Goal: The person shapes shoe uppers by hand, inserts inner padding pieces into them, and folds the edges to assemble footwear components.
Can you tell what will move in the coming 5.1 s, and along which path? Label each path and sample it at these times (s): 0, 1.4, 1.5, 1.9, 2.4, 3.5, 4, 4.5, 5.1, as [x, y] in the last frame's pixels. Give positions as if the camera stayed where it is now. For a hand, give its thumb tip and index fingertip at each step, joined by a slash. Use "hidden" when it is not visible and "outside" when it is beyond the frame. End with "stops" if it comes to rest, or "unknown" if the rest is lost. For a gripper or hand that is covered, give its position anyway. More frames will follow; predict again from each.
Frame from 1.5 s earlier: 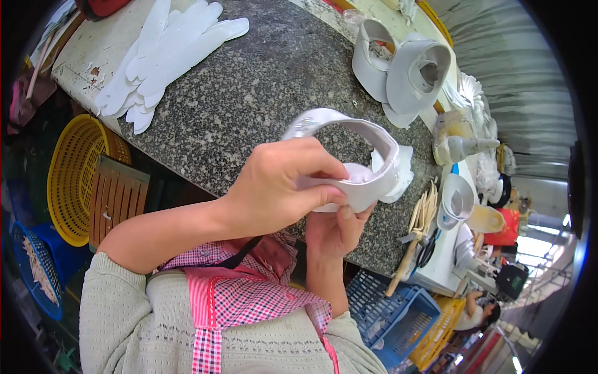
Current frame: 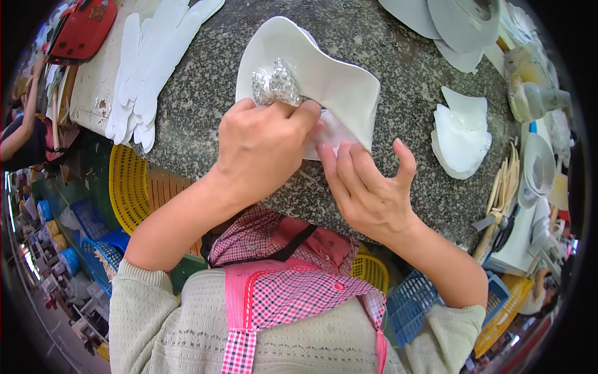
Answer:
white shoe upper with rhinestone bow: [313, 84] [319, 84] [319, 82] [330, 80] [322, 83] [324, 82] [348, 162] [406, 142] [422, 110]
left hand: [311, 128]/[308, 116] [297, 157]/[312, 128] [306, 152]/[315, 125] [330, 120]/[331, 109] [300, 161]/[317, 138] [309, 156]/[308, 141] [304, 189]/[315, 167] [374, 211]/[384, 159] [405, 138]/[402, 85]
right hand: [346, 177]/[334, 151] [351, 174]/[342, 133] [352, 174]/[342, 137] [352, 177]/[338, 141] [350, 178]/[337, 137] [362, 155]/[350, 126] [400, 185]/[399, 164] [462, 167]/[436, 97] [421, 169]/[429, 73]

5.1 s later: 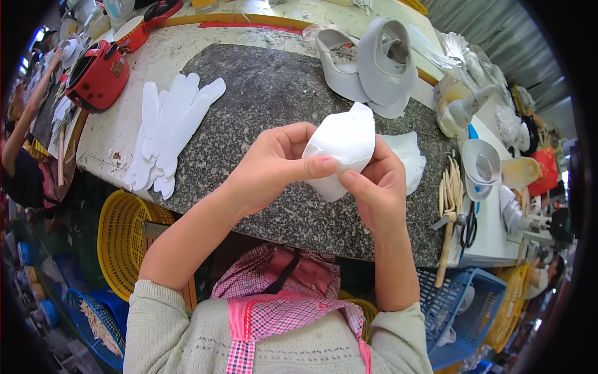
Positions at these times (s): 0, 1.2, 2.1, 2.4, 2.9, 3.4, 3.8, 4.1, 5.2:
white shoe upper with rhinestone bow: [341, 148] [260, 151] [281, 170] [272, 172] [277, 175] [275, 163] [279, 170] [278, 166] [317, 173]
left hand: [332, 160]/[333, 139] [215, 173]/[221, 158] [263, 198]/[267, 190] [257, 196]/[256, 193] [254, 218]/[252, 208] [247, 205]/[267, 194] [249, 206]/[267, 197] [230, 187]/[244, 173] [259, 169]/[270, 154]
right hand: [344, 173]/[345, 129] [309, 173]/[298, 160] [285, 207]/[283, 186] [288, 195]/[286, 190] [298, 223]/[291, 205] [279, 183]/[277, 170] [295, 197]/[289, 178] [265, 219]/[256, 182] [376, 179]/[349, 140]

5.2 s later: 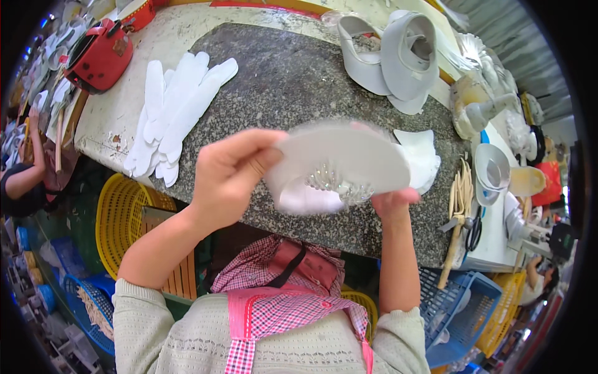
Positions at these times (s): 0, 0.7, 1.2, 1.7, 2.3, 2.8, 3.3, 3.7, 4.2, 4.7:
white shoe upper with rhinestone bow: [338, 166] [330, 187] [306, 134] [305, 127] [308, 128] [306, 137] [302, 150] [317, 119] [338, 189] [354, 120]
left hand: [274, 158]/[287, 142] [315, 192]/[305, 171] [298, 181]/[308, 165] [308, 161]/[305, 153] [303, 141]/[302, 137] [301, 184]/[306, 173] [281, 199]/[299, 180] [317, 176]/[329, 154] [312, 173]/[323, 161] [301, 157]/[310, 147]
right hand: [401, 178]/[371, 131] [351, 191]/[353, 180] [339, 183]/[330, 167] [334, 180]/[325, 171] [328, 178]/[327, 175] [334, 184]/[329, 167] [350, 192]/[341, 173] [356, 161]/[356, 158] [365, 216]/[358, 190] [346, 170]/[343, 152]

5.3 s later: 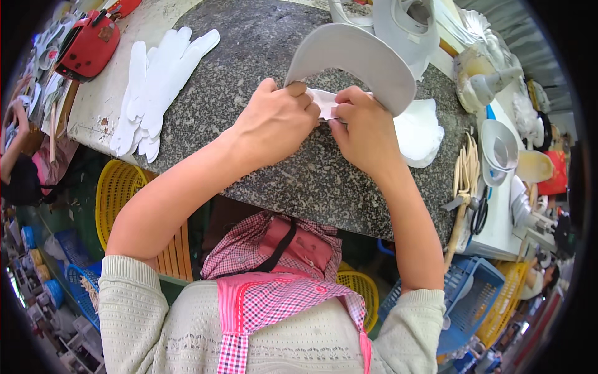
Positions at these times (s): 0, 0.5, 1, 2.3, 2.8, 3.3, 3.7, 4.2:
white shoe upper with rhinestone bow: [348, 73] [325, 65] [328, 65] [342, 72] [325, 87] [334, 93] [338, 109] [329, 85]
left hand: [306, 125]/[308, 113] [315, 118]/[313, 111] [318, 97]/[311, 93] [316, 93]/[324, 85] [300, 121]/[312, 100] [304, 142]/[312, 110] [291, 147]/[309, 119] [294, 137]/[303, 121]
right hand: [336, 121]/[338, 117] [339, 117]/[338, 106] [338, 126]/[333, 110] [345, 130]/[341, 113] [336, 130]/[328, 100] [342, 138]/[326, 107] [348, 146]/[330, 121] [338, 139]/[331, 123]

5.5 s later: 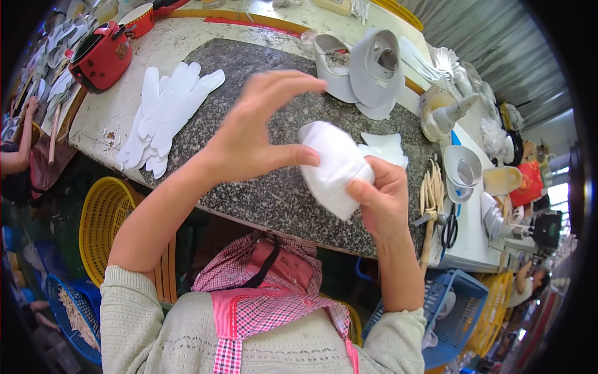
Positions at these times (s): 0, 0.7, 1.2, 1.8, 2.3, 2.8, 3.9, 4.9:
white shoe upper with rhinestone bow: [336, 168] [323, 140] [326, 134] [321, 146] [322, 147] [325, 147] [314, 147] [312, 156]
wooden-handled hammer: [428, 240] [428, 240] [428, 240] [428, 240] [428, 240] [428, 240] [428, 240] [445, 248]
left hand: [323, 162]/[312, 133] [330, 155]/[332, 139] [327, 158]/[331, 140] [319, 157]/[329, 147] [323, 158]/[330, 148] [312, 139]/[327, 150] [294, 141]/[317, 155] [280, 176]/[290, 171]
right hand: [349, 183]/[345, 171] [355, 130]/[329, 119] [340, 140]/[334, 118] [338, 140]/[327, 123] [351, 135]/[326, 126] [334, 151]/[326, 126] [327, 176]/[319, 142] [443, 241]/[449, 243]

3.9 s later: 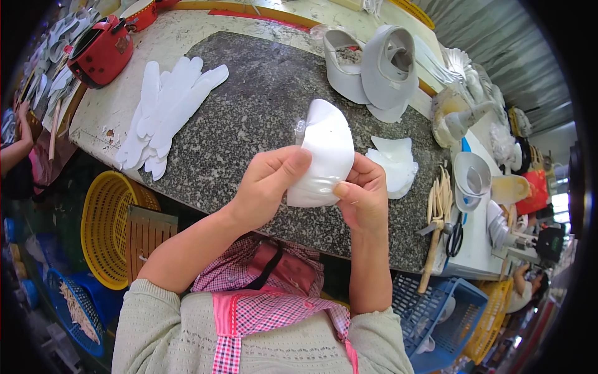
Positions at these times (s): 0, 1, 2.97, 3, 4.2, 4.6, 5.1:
white shoe upper with rhinestone bow: [322, 154] [319, 159] [345, 153] [346, 156] [350, 181] [329, 194] [340, 211]
wooden-handled hammer: [431, 253] [450, 256] [432, 247] [432, 249] [444, 255] stops
left hand: [300, 149]/[325, 163] [284, 179]/[296, 175] [320, 135]/[337, 139] [321, 134]/[339, 140] [325, 153]/[323, 110] [300, 204]/[295, 178] [344, 228]/[343, 209]
right hand: [336, 188]/[328, 148] [449, 249]/[454, 251] [425, 236]/[439, 226] [420, 226]/[437, 215] [373, 159]/[361, 167] [352, 174]/[353, 192] [329, 163]/[341, 139]

